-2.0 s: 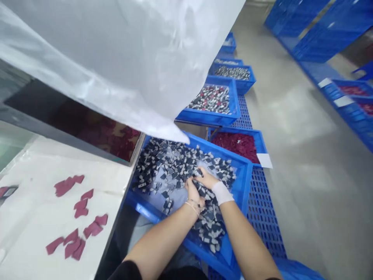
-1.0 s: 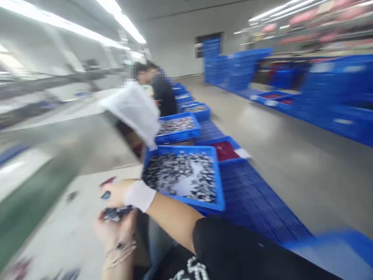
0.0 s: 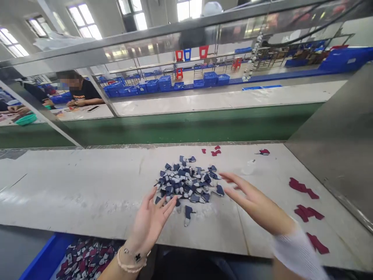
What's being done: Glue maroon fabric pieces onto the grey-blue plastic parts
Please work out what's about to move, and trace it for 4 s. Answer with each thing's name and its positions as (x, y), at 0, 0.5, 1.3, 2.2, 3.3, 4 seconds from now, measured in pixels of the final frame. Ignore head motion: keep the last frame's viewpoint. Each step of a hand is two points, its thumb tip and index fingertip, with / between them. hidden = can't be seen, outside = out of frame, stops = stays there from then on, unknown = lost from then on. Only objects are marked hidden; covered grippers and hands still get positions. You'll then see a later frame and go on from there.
handful of grey-blue plastic parts: hidden hidden outside outside (267, 202) (196, 176)
left hand: (158, 189)/(157, 184) outside/(325, 279) outside outside (265, 186)/(254, 179) (187, 160)/(184, 152)
right hand: (225, 188)/(220, 175) outside unknown

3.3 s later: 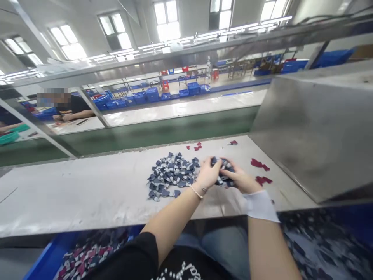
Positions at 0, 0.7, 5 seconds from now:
handful of grey-blue plastic parts: (223, 172) (177, 164) hidden
left hand: (220, 160)/(216, 159) (170, 153)/(168, 149) (211, 207)/(209, 191)
right hand: (218, 167)/(219, 159) (193, 158)/(196, 155) unknown

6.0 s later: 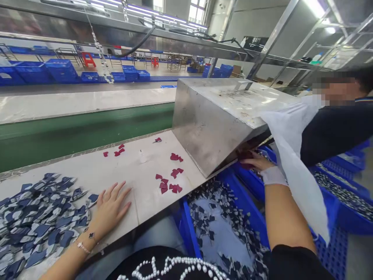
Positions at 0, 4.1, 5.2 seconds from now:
left hand: (128, 200)/(132, 189) (79, 231)/(74, 216) outside

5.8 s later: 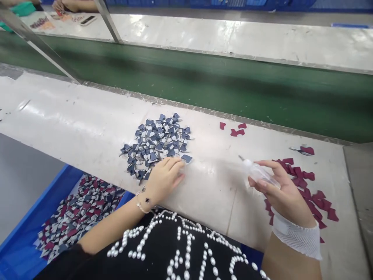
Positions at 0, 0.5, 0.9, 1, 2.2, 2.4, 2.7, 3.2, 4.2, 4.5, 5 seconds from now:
translucent glue bottle: (261, 174) (284, 188) (287, 189) (279, 187) (279, 188) (275, 186) (271, 192) (258, 194) (255, 194) (255, 195) (252, 198)
grey-blue plastic part: (186, 159) (196, 166) (206, 174) (211, 177) (206, 176) (206, 181) (209, 188) (212, 193) (212, 194) (212, 194) (211, 191)
left hand: (180, 172)/(184, 167) (182, 157)/(188, 162) (213, 172)/(216, 161) (216, 177)/(218, 167) (211, 166)/(220, 166) (218, 180)/(217, 178) (221, 196)/(214, 179) (224, 201)/(219, 185) stops
right hand: (255, 177)/(255, 165) (279, 194)/(270, 175) (268, 199)/(267, 178) (259, 194)/(261, 177) (259, 191)/(260, 175) (256, 191)/(258, 178) (248, 196)/(252, 180) (231, 197)/(244, 187) (231, 196)/(240, 187) (231, 199)/(240, 189) (229, 200)/(240, 194)

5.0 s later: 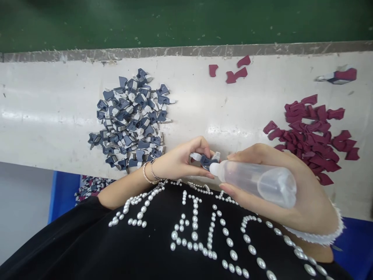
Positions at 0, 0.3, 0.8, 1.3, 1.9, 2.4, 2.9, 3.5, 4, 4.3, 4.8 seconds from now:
translucent glue bottle: (256, 180) (263, 174) (261, 179) (266, 174) (262, 172) (250, 174) hidden hidden (220, 139) stops
grey-blue plastic part: (206, 162) (206, 163) (204, 159) (202, 159) (203, 161) (203, 163) (197, 163) (192, 162) (191, 167) (213, 183) (211, 168)
maroon fabric piece: (270, 127) (270, 127) (270, 127) (270, 127) (270, 127) (270, 127) (270, 127) (270, 127) (270, 127) (268, 127) (257, 159)
left hand: (215, 181)/(208, 159) (216, 182)/(208, 159) (211, 176)/(203, 156) (209, 176)/(200, 155) (210, 180)/(201, 157) (211, 181)/(203, 160) (202, 183)/(193, 156) (198, 181)/(187, 155) (194, 188)/(189, 167) (218, 202)/(210, 178) (217, 183)/(206, 167)
right hand: (221, 188)/(238, 177) (224, 186)/(240, 169) (223, 189)/(239, 176) (230, 181)/(243, 171) (225, 176)/(238, 167) (216, 179)/(230, 171) unknown

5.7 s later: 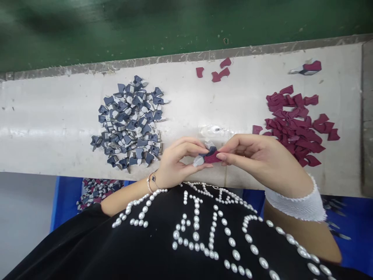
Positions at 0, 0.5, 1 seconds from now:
maroon fabric piece: (212, 158) (210, 157) (210, 166)
left hand: (211, 170)/(208, 154) (209, 166)/(209, 154) (209, 178)/(208, 164)
right hand: (215, 158)/(219, 158) (214, 152)/(217, 156) (214, 161)/(211, 162)

